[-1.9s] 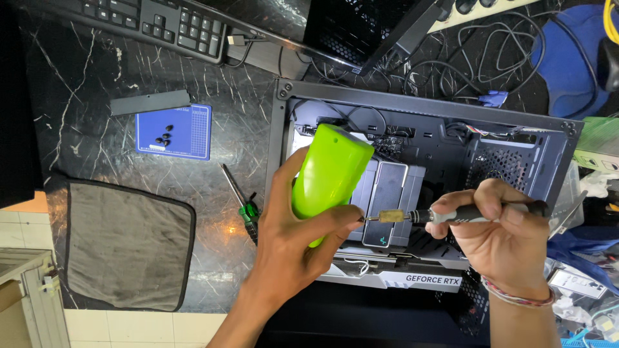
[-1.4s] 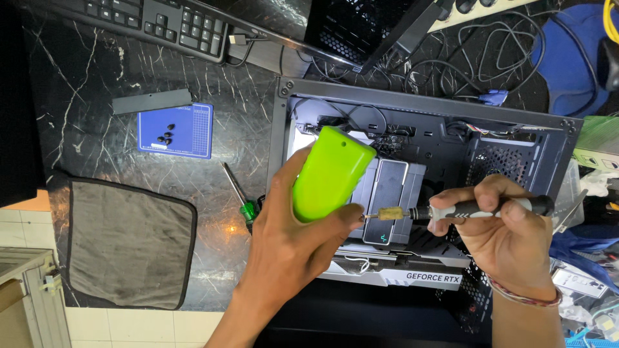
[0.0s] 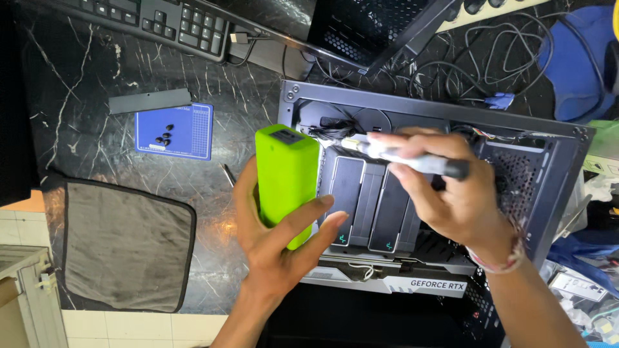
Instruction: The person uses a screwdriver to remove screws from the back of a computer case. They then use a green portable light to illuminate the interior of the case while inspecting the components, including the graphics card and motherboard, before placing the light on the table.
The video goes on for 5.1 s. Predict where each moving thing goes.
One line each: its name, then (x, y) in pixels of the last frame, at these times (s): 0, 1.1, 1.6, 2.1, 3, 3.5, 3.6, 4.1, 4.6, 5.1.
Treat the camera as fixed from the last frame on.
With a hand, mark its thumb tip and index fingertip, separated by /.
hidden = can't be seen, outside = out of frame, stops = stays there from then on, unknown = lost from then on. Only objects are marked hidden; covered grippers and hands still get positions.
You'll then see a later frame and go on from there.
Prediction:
green portable light: (286, 182) (285, 182) (279, 181) (323, 188) (304, 177) stops
black and gray screwdriver: (401, 157) (328, 136) (319, 131) (321, 126) (322, 120) (325, 121) (326, 121) (332, 121) stops
left hand: (341, 211)/(330, 200) (305, 218)/(326, 204) (309, 215)/(316, 204) (329, 221)/(282, 186) (312, 205)/(259, 177) (311, 214)/(260, 184) (311, 213)/(261, 184) (312, 212)/(265, 179) stops
right hand: (398, 162)/(402, 150) (340, 145)/(317, 127) (330, 114)/(311, 121) (319, 128)/(309, 116) (314, 135)/(320, 117) (318, 136)/(323, 114) (319, 136)/(323, 115) (324, 135)/(330, 113) (320, 131)/(326, 118) (329, 136)/(325, 111)

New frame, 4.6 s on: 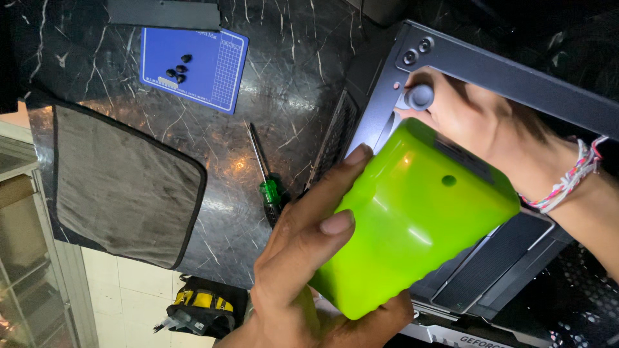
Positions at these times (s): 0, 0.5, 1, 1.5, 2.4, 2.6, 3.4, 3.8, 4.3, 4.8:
green portable light: (412, 217) (414, 217) (362, 196) (435, 230) (416, 221) (416, 220) (418, 224) (417, 222) (419, 221) (424, 221)
black and gray screwdriver: (416, 98) (418, 98) (404, 83) (410, 86) (405, 102) hidden hidden hidden (411, 99) (414, 100)
left hand: (397, 270)/(343, 218) (401, 268)/(346, 220) (382, 248)/(286, 198) (413, 288)/(370, 243) (396, 281)/(351, 233) (396, 280)/(351, 233) (400, 281)/(353, 233) (402, 282)/(354, 232) (403, 285)/(359, 227) (399, 276)/(361, 228)
right hand: (400, 107)/(416, 89) (409, 115)/(414, 76) (394, 97)/(408, 71) (408, 99)/(418, 64) (402, 119)/(386, 64) (404, 109)/(390, 81) (409, 146)/(405, 91) (407, 100)/(406, 86) (414, 114)/(401, 87) (403, 149)/(432, 120)

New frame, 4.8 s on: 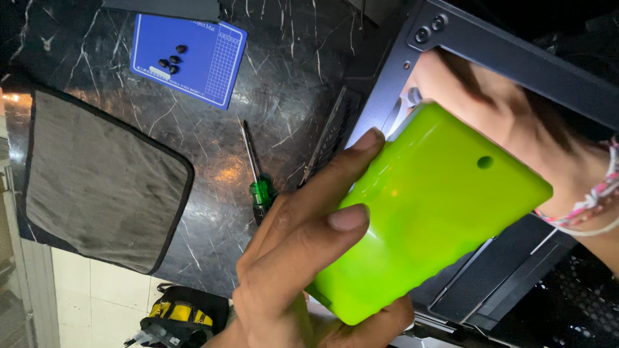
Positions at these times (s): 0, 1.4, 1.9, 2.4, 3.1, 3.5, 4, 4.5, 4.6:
green portable light: (428, 209) (408, 245) (410, 238) (409, 235) (400, 227) (371, 216) stops
left hand: (399, 273)/(361, 213) (389, 292)/(325, 257) (392, 285)/(330, 254) (388, 283)/(333, 244) (385, 275)/(332, 231) (385, 265)/(303, 212) (390, 265)/(309, 204) stops
right hand: (400, 146)/(431, 118) (430, 146)/(398, 78) (432, 127)/(404, 68) (386, 160)/(443, 176) (426, 146)/(433, 148) (416, 137)/(423, 139) (405, 133)/(410, 122) (403, 127)/(399, 97) (431, 127)/(403, 89)

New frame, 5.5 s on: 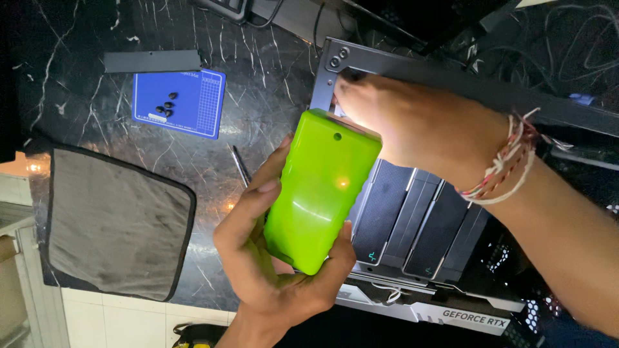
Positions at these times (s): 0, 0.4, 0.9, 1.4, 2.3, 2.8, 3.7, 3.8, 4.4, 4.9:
green portable light: (321, 190) (322, 189) (321, 188) (323, 186) (323, 174) (332, 210) (322, 347) outside outside (328, 330)
black and gray screwdriver: hidden hidden hidden hidden (451, 140) (544, 210) (497, 313) (503, 314) (507, 311) (475, 320)
left hand: (342, 230)/(272, 189) (345, 228)/(271, 187) (344, 228)/(272, 185) (347, 226)/(278, 182) (348, 213)/(278, 165) (359, 244)/(288, 206) outside/(287, 332) outside/(290, 334) outside/(292, 336) (342, 340)/(303, 316)
right hand: (374, 124)/(353, 121) (366, 133)/(368, 132) (351, 135)/(360, 130) (360, 136)/(371, 135) (460, 154)/(469, 142) (549, 236)/(586, 224) (513, 345)/(510, 311) outside/(516, 310) (525, 337)/(515, 299) (488, 344)/(480, 302)

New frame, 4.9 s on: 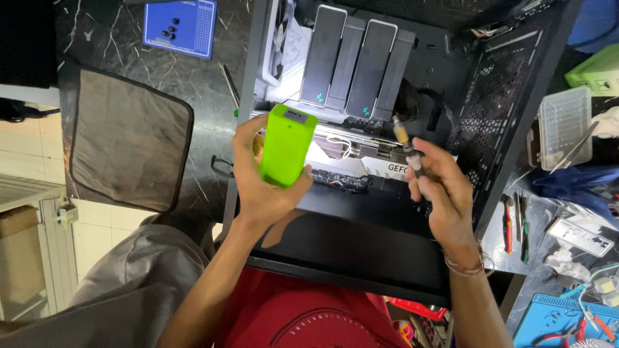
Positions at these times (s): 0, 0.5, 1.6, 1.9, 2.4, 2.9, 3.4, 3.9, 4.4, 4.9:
green portable light: (287, 145) (287, 160) (290, 162) (291, 162) (291, 162) (291, 160) (368, 161) (372, 147) (471, 79) (513, 34)
black and gray screwdriver: (413, 159) (383, 168) (386, 168) (388, 169) (389, 168) (394, 169) (417, 191) (422, 156) (539, 86) hidden
left hand: (302, 166)/(264, 118) (308, 180)/(271, 124) (307, 180)/(277, 126) (307, 182)/(277, 128) (307, 180)/(278, 128) (310, 179)/(278, 126) (374, 178)/(354, 125) (296, 130)/(309, 126) (369, 36)/(361, 39) outside
right hand: (423, 176)/(416, 144) (392, 189)/(383, 157) (389, 183)/(387, 157) (388, 183)/(388, 158) (389, 184)/(387, 159) (394, 185)/(394, 161) (372, 201)/(386, 183) (362, 184)/(404, 162) (471, 133)/(458, 117) (472, 72)/(511, 29)

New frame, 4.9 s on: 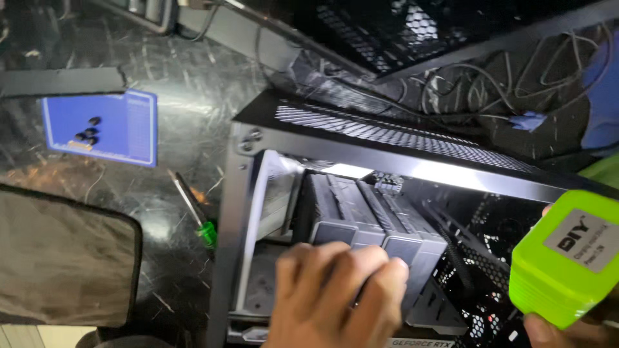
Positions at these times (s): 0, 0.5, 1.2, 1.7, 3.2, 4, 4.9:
green portable light: (566, 259) (570, 263) (527, 241) outside outside (403, 335) (435, 309)
black and gray screwdriver: hidden hidden (615, 298) outside outside outside (516, 344)
left hand: (386, 281)/(397, 268) (387, 249)/(408, 253) (387, 266)/(401, 265) outside outside outside outside
right hand: (508, 294)/(560, 240) (527, 311)/(543, 292) (527, 275)/(593, 295) outside outside/(378, 325) outside/(427, 334) outside/(490, 335)

